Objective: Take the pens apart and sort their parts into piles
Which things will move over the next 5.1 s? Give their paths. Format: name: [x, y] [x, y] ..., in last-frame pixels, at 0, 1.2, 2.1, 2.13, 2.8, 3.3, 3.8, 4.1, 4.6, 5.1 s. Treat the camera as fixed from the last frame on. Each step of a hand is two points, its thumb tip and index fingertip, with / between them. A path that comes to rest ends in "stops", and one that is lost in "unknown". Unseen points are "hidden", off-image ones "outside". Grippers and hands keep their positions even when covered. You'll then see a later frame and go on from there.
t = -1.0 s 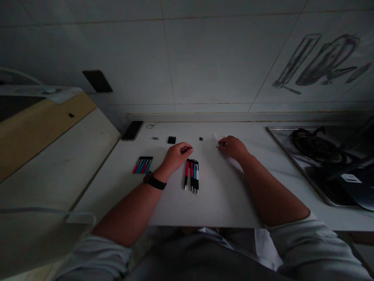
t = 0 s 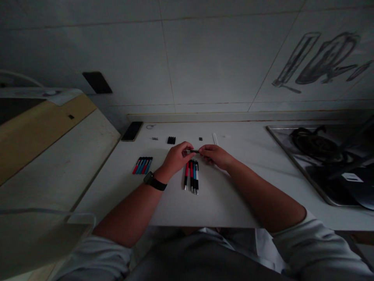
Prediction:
black pen grip section: [192, 151] [186, 142] [184, 143] [184, 143] [184, 142] [181, 140] [174, 136] [176, 137] [178, 139] [180, 140]
small metal spring: [199, 151] [207, 140] [203, 139] [203, 139] [204, 139] [203, 138] hidden hidden hidden hidden
left hand: [195, 154]/[193, 150] [187, 145]/[186, 142] [185, 145]/[185, 142] [185, 145]/[185, 142] [185, 144]/[185, 141] [182, 142]/[181, 139] [175, 137]/[174, 135] [177, 138]/[176, 136] [180, 140]/[178, 138] [182, 141]/[180, 139]
right hand: [197, 152]/[200, 154] [209, 141]/[209, 141] [205, 138]/[204, 138] [205, 138]/[203, 138] [206, 140]/[204, 138] [203, 138]/[202, 136] [187, 153]/[186, 152] [198, 145]/[196, 145] [236, 135]/[235, 134] [233, 137]/[232, 136]

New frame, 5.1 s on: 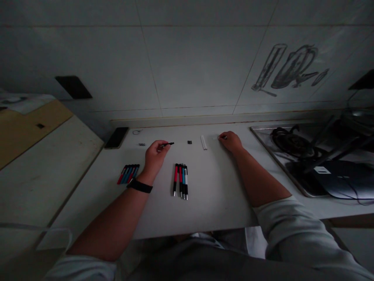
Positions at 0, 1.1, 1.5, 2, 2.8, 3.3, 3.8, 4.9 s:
black pen grip section: [168, 144] [174, 149] [181, 155] [185, 151] stops
silver pen tip: hidden hidden hidden [180, 150] [179, 151] [179, 151] [179, 151] [147, 143]
left hand: [169, 146]/[167, 144] [176, 151]/[175, 148] [183, 157]/[183, 155] [179, 153]/[180, 150] [178, 151]/[179, 152] [178, 151]/[178, 152] [178, 150]/[177, 151] [146, 145]/[148, 145]
right hand: [220, 139]/[220, 138] [218, 136]/[217, 133] [187, 155]/[187, 159] [191, 151]/[191, 157] [190, 151]/[190, 157] [190, 151]/[190, 157] [191, 150]/[192, 152] [190, 152]/[191, 152]

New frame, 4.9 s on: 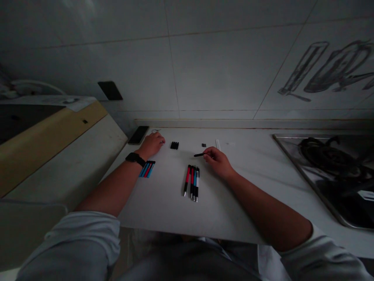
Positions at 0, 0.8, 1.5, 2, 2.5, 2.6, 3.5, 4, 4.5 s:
black pen grip section: [199, 155] [199, 156] [200, 161] [185, 144] [179, 145] stops
black pen grip section with metal tip: [197, 193] [197, 193] [197, 193] [197, 193] [197, 193] [197, 193] [197, 193] [197, 193] [202, 187]
left hand: [163, 144]/[165, 144] [160, 145]/[165, 141] [199, 167]/[207, 155] [185, 151]/[188, 142] [179, 150]/[182, 144] [178, 150]/[181, 144] [178, 150]/[182, 143] [194, 155]/[197, 150] [195, 163]/[198, 161]
right hand: [204, 155]/[204, 155] [203, 157]/[203, 155] [202, 157]/[202, 157] [206, 151]/[204, 154] [205, 152]/[203, 155] [205, 152]/[203, 155] [204, 153]/[203, 156] [199, 178]/[197, 180] [200, 176]/[204, 172]

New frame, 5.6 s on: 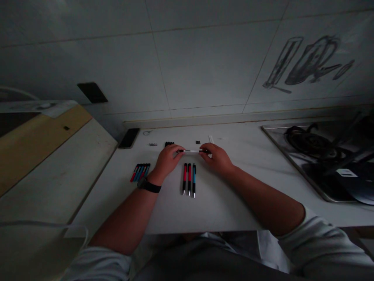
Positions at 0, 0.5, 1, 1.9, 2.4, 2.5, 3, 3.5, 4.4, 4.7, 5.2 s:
white pen barrel: [188, 151] [187, 148] [186, 149] [185, 150] [185, 151] [185, 151] [185, 152] [181, 150] [153, 157] [155, 169] [149, 173]
left hand: [184, 153]/[185, 151] [181, 151]/[181, 149] [180, 150]/[181, 150] [180, 150]/[180, 150] [180, 151]/[181, 150] [180, 151]/[181, 150] [181, 152]/[182, 150] [178, 150]/[178, 147] [155, 150]/[155, 148] [157, 163]/[157, 161] [154, 165]/[154, 164]
right hand: [201, 153]/[200, 150] [203, 150]/[202, 151] [202, 151]/[202, 149] [201, 154]/[201, 154] [200, 156]/[201, 153] [200, 156]/[200, 154] [200, 155]/[198, 156] [206, 154]/[205, 154] stops

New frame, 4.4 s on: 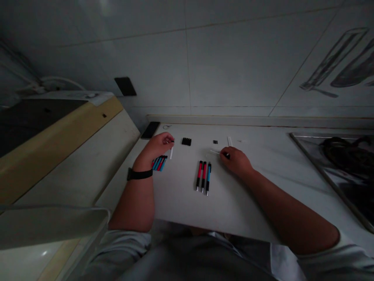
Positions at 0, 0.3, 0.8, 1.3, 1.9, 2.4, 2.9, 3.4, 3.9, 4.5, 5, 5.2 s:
white pen barrel: [172, 151] [171, 162] [166, 165] stops
black pen grip section with metal tip: [226, 155] [226, 155] [225, 154] [226, 153] [212, 157] [202, 155] [198, 153] stops
white ink refill: [216, 151] [215, 152] [214, 152] [216, 149] [218, 150] [220, 148] [235, 139] [234, 144] stops
left hand: [174, 144]/[173, 142] [174, 156]/[174, 155] [170, 158]/[171, 157] [178, 150]/[178, 149] [213, 159]/[210, 157] [208, 158]/[208, 155] [205, 155]/[205, 155] stops
right hand: [222, 156]/[221, 156] [221, 156]/[220, 156] [221, 156]/[219, 156] [218, 150]/[219, 152] [214, 154]/[216, 155] [218, 150]/[219, 151] [233, 140]/[233, 139] [235, 144]/[235, 142] [237, 145]/[234, 143] stops

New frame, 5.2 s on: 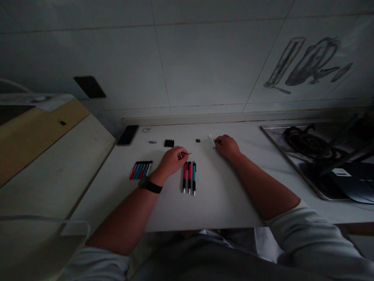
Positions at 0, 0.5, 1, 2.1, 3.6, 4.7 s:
black pen grip section with metal tip: [182, 155] [177, 151] [177, 150] [177, 152] [171, 146] [174, 149]
small metal spring: [190, 154] [184, 147] [184, 148] [185, 149] [178, 140] [201, 140]
left hand: [187, 156]/[188, 156] [182, 151]/[182, 150] [182, 150]/[182, 150] [183, 152]/[183, 151] [177, 142]/[177, 143] [181, 146]/[181, 146]
right hand: [217, 143]/[215, 142] [204, 148]/[201, 147] [193, 156]/[191, 156] [231, 137]/[230, 136] [177, 139]/[178, 140] [204, 139]/[201, 139]

